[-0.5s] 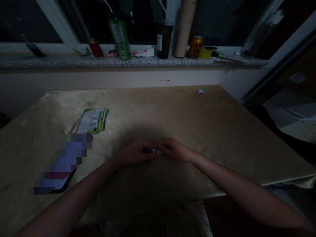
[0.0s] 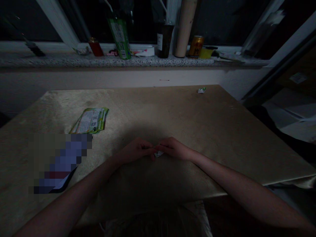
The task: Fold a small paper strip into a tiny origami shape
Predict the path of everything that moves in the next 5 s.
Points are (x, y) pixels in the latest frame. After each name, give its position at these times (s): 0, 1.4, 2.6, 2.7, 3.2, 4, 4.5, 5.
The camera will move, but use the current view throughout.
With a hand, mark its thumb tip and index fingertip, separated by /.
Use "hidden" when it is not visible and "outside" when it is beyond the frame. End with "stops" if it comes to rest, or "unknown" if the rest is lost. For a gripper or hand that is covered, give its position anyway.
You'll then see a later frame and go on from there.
small folded green and white paper: (158, 153) (156, 146) (156, 147) (157, 145) (157, 147) (159, 152) (158, 148) (157, 147)
left hand: (157, 151)/(155, 161) (153, 142)/(155, 143) (155, 143)/(156, 142) (155, 144)/(156, 142) (155, 148)/(154, 152) (157, 150)/(159, 151) (155, 146)/(156, 149) (155, 145)/(156, 148)
right hand: (155, 148)/(162, 154) (154, 155)/(162, 157) (155, 145)/(160, 147) (156, 144)/(161, 147) (156, 145)/(160, 151) (156, 147)/(160, 151) (157, 143)/(159, 146) (157, 142)/(159, 145)

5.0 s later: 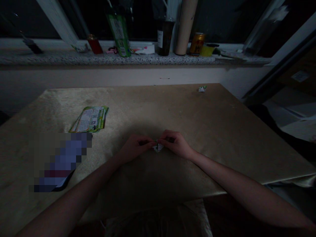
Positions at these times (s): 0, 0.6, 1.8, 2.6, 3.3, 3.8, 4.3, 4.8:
small folded green and white paper: (157, 146) (155, 141) (156, 140) (154, 139) (155, 140) (155, 140) stops
left hand: (155, 144)/(156, 147) (152, 139)/(155, 136) (155, 144)/(155, 138) (151, 142)/(157, 135) (151, 141)/(153, 141) (154, 146)/(151, 142) (155, 146)/(155, 143) (154, 147)/(155, 141)
right hand: (158, 141)/(159, 144) (161, 140)/(160, 140) (160, 141)/(159, 142) (162, 139)/(160, 137) (159, 146)/(163, 145) (160, 145)/(162, 145) (159, 147)/(159, 146) (160, 148)/(157, 147)

